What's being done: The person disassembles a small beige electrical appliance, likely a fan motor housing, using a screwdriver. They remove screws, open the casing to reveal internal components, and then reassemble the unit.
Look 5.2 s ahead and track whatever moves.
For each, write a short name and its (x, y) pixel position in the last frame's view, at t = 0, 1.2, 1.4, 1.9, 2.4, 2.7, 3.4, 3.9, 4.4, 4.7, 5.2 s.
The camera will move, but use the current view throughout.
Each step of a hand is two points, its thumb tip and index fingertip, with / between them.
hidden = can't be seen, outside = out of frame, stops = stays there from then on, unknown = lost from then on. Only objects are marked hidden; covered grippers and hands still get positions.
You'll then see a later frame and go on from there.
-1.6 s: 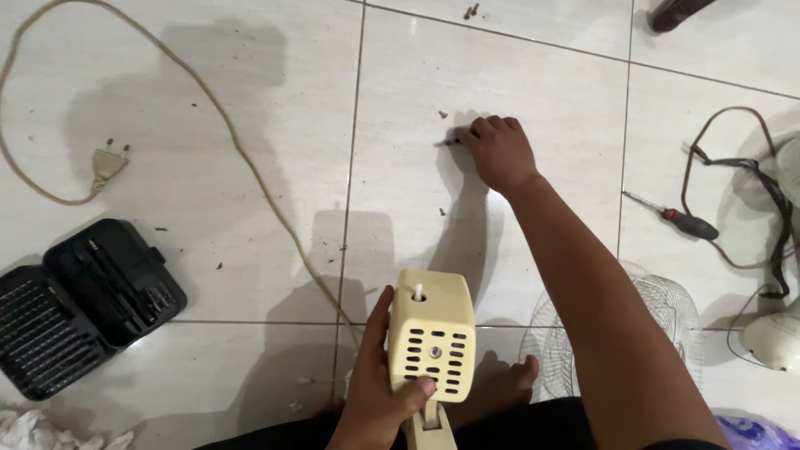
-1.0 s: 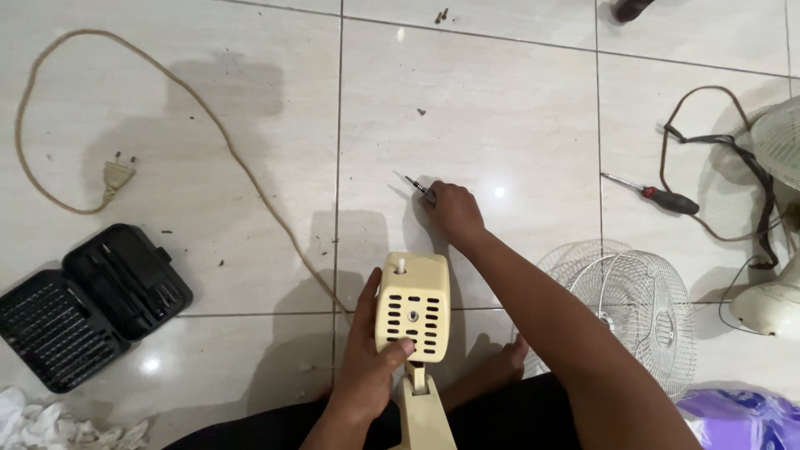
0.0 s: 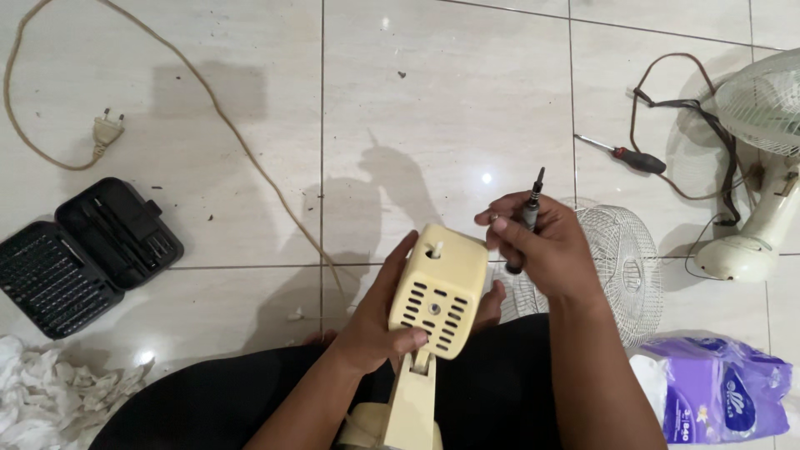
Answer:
beige fan body with motor housing: (438, 297) (456, 327) (452, 322) (454, 319) (453, 318) (435, 306) (412, 280) (390, 276) (422, 295) (442, 311) (449, 306)
black and silver precision screwdriver: (528, 220) (468, 204) (468, 207) (463, 203) (471, 235) (473, 232) (436, 221) (431, 226) (438, 237) (450, 254) (480, 277)
small metal screw: (425, 193) (425, 193) (425, 193) (427, 199) (433, 226) (435, 220) (408, 203) (401, 210) (407, 223) (417, 246) (435, 264)
left hand: (425, 334)/(416, 238) (439, 355)/(436, 275) (439, 350)/(431, 273) (440, 349)/(429, 271) (436, 353)/(430, 262) (423, 334)/(410, 258) (412, 292)/(382, 254) (381, 270)/(379, 256) (420, 302)/(394, 266) (439, 321)/(415, 274) (442, 316)/(428, 280)
right hand: (497, 222)/(495, 215) (461, 212)/(462, 197) (464, 214)/(463, 203) (457, 212)/(454, 200) (468, 243)/(459, 229) (472, 242)/(462, 228) (443, 224)/(432, 221) (437, 229)/(429, 227) (441, 239)/(434, 237) (451, 254)/(446, 252) (482, 284)/(476, 270)

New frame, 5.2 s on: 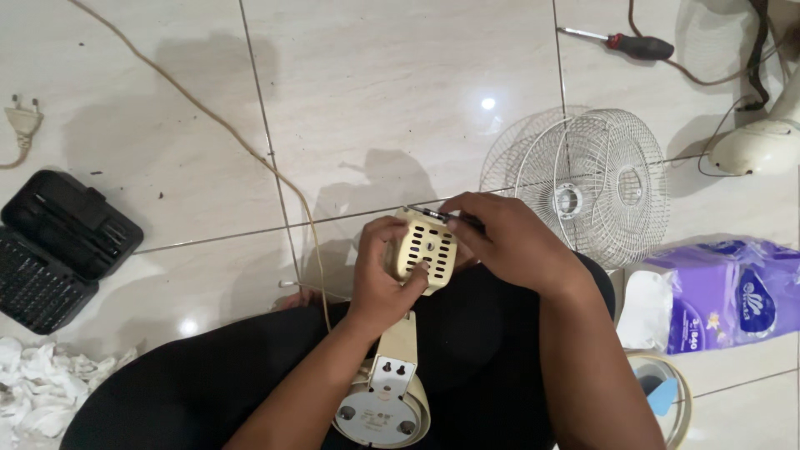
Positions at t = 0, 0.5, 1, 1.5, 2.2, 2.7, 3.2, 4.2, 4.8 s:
black and silver precision screwdriver: (450, 219) (452, 232) (452, 235) (452, 236) (449, 239) (450, 241) (463, 237) (497, 255) (498, 255)
small metal screw: (405, 207) (400, 229) (402, 233) (403, 236) (410, 243) (410, 247) (418, 235) (445, 253) (444, 255)
left hand: (420, 263)/(397, 227) (394, 243)/(397, 222) (392, 240)/(398, 231) (400, 244)/(400, 238) (405, 248)/(402, 242) (407, 250)/(402, 243) (411, 260)/(392, 223) (420, 275)/(391, 225) (427, 275)/(396, 223)
right hand: (450, 227)/(446, 210) (446, 242)/(441, 230) (447, 246)/(441, 231) (448, 248)/(440, 231) (464, 246)/(454, 232) (466, 251)/(454, 238) (473, 242)/(467, 229) (519, 272)/(510, 251) (525, 272)/(509, 250)

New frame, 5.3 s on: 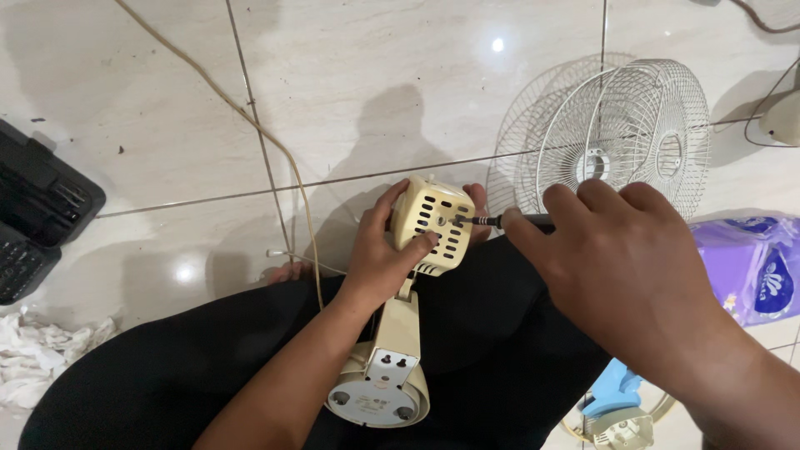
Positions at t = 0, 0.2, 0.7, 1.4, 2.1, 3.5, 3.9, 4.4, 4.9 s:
black and silver precision screwdriver: (512, 222) (503, 220) (479, 218) (459, 220) (460, 218) (456, 219) (477, 218) (465, 224) (462, 223)
small metal screw: (451, 220) (447, 219) (444, 219) (445, 219) (455, 217) (457, 216) (474, 214) hidden hidden
left hand: (435, 239)/(405, 182) (436, 241)/(406, 182) (437, 239)/(408, 181) (442, 238)/(412, 179) (446, 237)/(415, 177) stops
right hand: (554, 244)/(524, 220) (534, 240)/(518, 220) (519, 238)/(498, 215) (505, 244)/(491, 226) (519, 237)/(514, 232) (508, 241)/(492, 224) (536, 244)/(516, 219) (459, 237)/(461, 207) (470, 225)/(458, 205)

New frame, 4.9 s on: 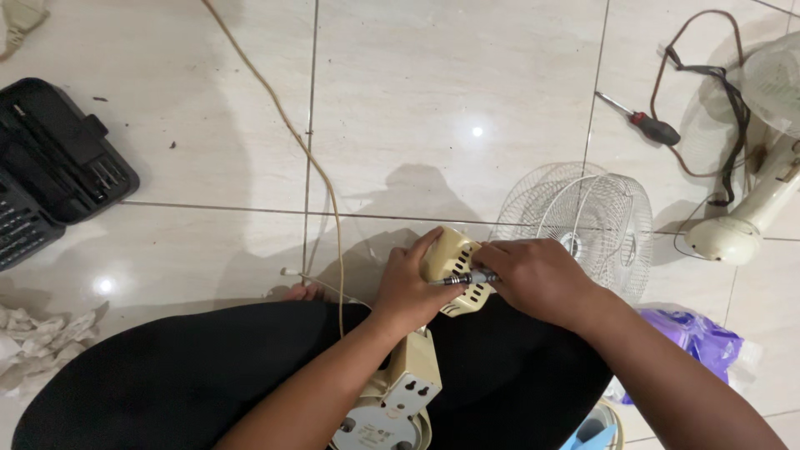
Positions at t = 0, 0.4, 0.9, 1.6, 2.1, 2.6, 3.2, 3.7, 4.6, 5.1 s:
black and silver precision screwdriver: (482, 276) (497, 270) (459, 122) outside (430, 108) (446, 188) (481, 202) (476, 211) stops
small metal screw: hidden hidden hidden outside hidden hidden (414, 215) (414, 217) stops
left hand: (463, 290)/(439, 227) (465, 288)/(437, 229) (461, 283)/(432, 228) (454, 285)/(426, 231) (459, 281)/(421, 209) (464, 279)/(417, 206) (461, 276)/(411, 208) (461, 276)/(413, 211) (462, 276)/(417, 213) (462, 275)/(421, 212)
right hand: (489, 279)/(480, 260) (496, 273)/(480, 257) (450, 135)/(459, 133) (408, 6)/outside (422, 128)/(418, 124) (433, 212)/(434, 204) (472, 206)/(472, 202) (472, 217)/(473, 212) stops

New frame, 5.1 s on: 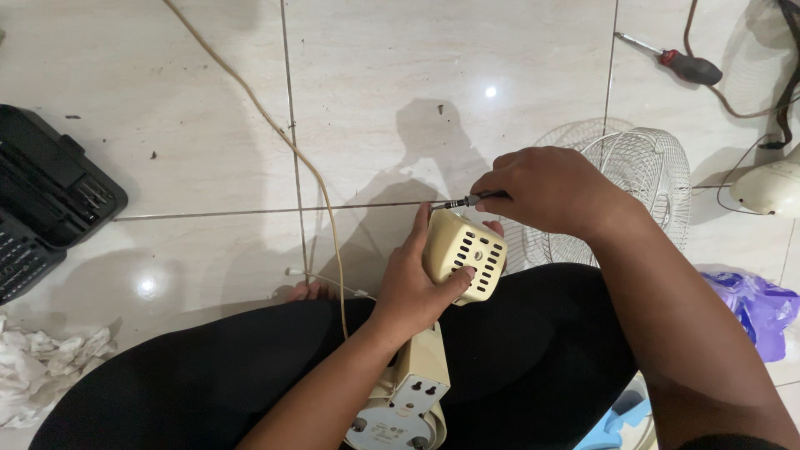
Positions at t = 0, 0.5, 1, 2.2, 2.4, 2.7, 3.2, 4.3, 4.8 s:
black and silver precision screwdriver: (480, 198) (480, 200) (481, 200) (534, 221) (558, 247) (531, 262) (513, 261) (530, 264) (529, 266)
small metal screw: (429, 206) (429, 210) (429, 208) (463, 218) (484, 243) (474, 251) (481, 252) (487, 252) (489, 251)
left hand: (471, 271)/(424, 203) (471, 272)/(424, 204) (472, 272)/(423, 206) (469, 271)/(426, 207) (464, 272)/(437, 211) (467, 271)/(440, 211) (471, 273)/(443, 213) stops
right hand: (483, 207)/(484, 196) (482, 208)/(483, 198) (481, 206)/(484, 197) (555, 235)/(551, 214) (601, 268)/(579, 245) (578, 288)/(558, 268) (556, 284)/(535, 266) (554, 281)/(560, 274) (563, 286)/(548, 265)

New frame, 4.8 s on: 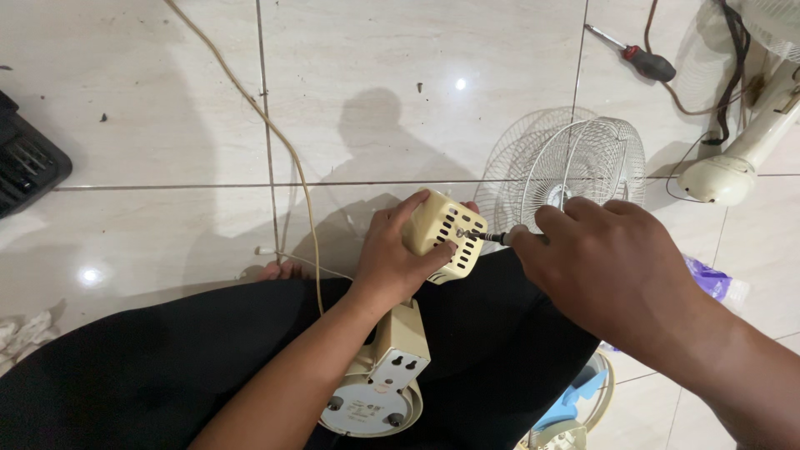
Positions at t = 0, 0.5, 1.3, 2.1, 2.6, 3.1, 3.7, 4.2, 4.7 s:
black and silver precision screwdriver: (508, 239) (498, 236) (479, 237) (500, 242) (495, 238) (505, 237) (501, 244) (483, 234) (476, 239)
right hand: (540, 257)/(525, 238) (538, 256)/(520, 236) (528, 257)/(514, 238) (565, 273)/(482, 229) (549, 263)/(491, 217) (561, 264)/(475, 224) (543, 272)/(457, 226) (520, 271)/(486, 221) (539, 265)/(471, 214)

